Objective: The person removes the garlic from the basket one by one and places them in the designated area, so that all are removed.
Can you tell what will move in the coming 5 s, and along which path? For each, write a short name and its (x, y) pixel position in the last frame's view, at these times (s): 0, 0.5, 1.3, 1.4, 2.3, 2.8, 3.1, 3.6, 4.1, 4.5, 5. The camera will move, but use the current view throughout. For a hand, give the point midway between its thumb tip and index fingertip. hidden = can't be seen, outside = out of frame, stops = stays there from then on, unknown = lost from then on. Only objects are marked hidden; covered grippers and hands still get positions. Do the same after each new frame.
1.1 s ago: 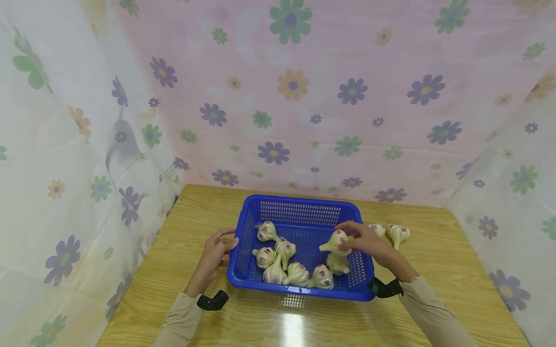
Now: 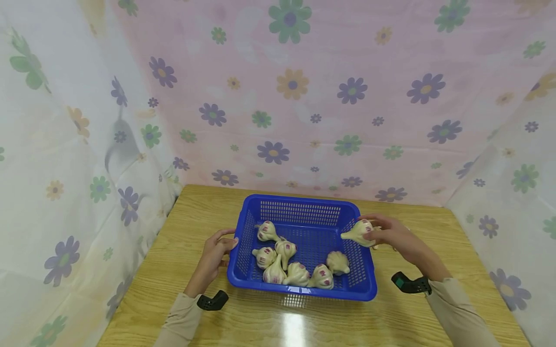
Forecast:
white garlic bulb with purple marks: (363, 232) (377, 230) (394, 230) (399, 231) (414, 236) (420, 237) (424, 239) (425, 240) (422, 242) stops
right hand: (368, 227) (383, 223) (400, 223) (406, 223) (418, 228) (424, 230) (429, 231) stops

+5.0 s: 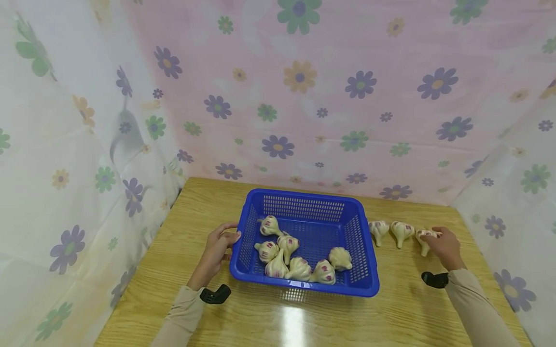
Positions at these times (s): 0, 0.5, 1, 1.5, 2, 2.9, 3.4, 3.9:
right hand: (435, 232) (436, 231) (427, 226) (406, 216) (388, 211) (346, 233) (335, 247) (336, 253)

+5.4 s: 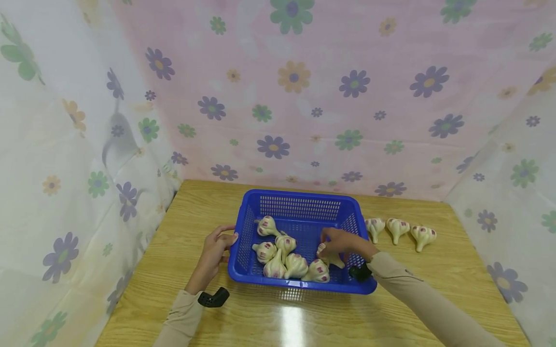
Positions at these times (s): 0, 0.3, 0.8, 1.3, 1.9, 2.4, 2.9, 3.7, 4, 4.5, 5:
white garlic bulb with purple marks: (329, 253) (328, 250) (330, 243) (341, 236) (357, 236) (378, 231) (398, 230) (425, 231) (435, 232) (448, 234) (451, 238)
right hand: (325, 251) (326, 248) (328, 240) (341, 232) (358, 230) (382, 225) (400, 224) (428, 224) (439, 225) (455, 227) (459, 233)

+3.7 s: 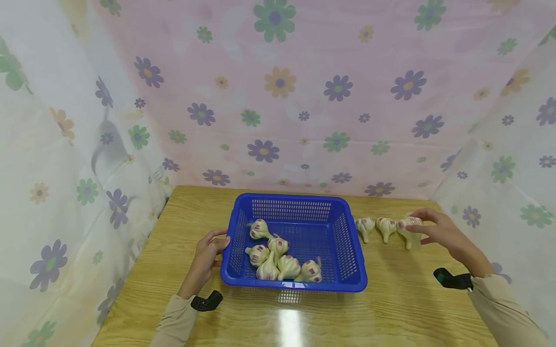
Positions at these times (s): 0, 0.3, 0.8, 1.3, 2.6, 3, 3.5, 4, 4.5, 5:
white garlic bulb with purple marks: (412, 228) (422, 229) (435, 231) (439, 235) (440, 246) (439, 245) (438, 240) stops
right hand: (415, 221) (425, 222) (440, 223) (445, 229) (450, 238) (448, 238) (446, 235) (450, 235) (454, 240) (440, 233)

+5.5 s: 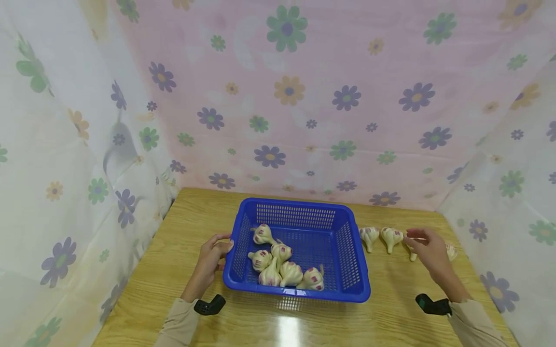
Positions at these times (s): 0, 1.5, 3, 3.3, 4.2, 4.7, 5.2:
right hand: (412, 234) (344, 233) (293, 227) (284, 225) (262, 226) (264, 233) (268, 231)

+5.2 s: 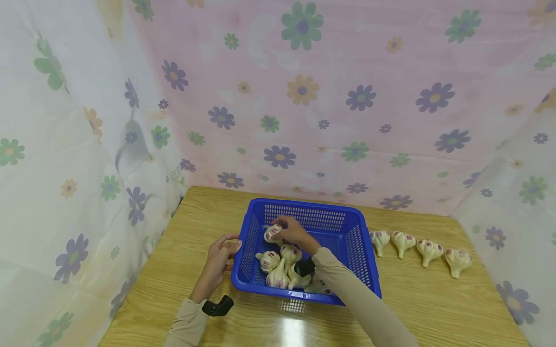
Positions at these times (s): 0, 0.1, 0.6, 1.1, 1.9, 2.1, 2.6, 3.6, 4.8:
white garlic bulb with purple marks: (274, 234) (275, 233) (284, 229) (296, 226) (312, 232) (315, 233) (327, 234) (343, 239) (363, 248)
right hand: (276, 232) (277, 232) (286, 226) (297, 223) (314, 229) (319, 229) (330, 230) (347, 233) (373, 241)

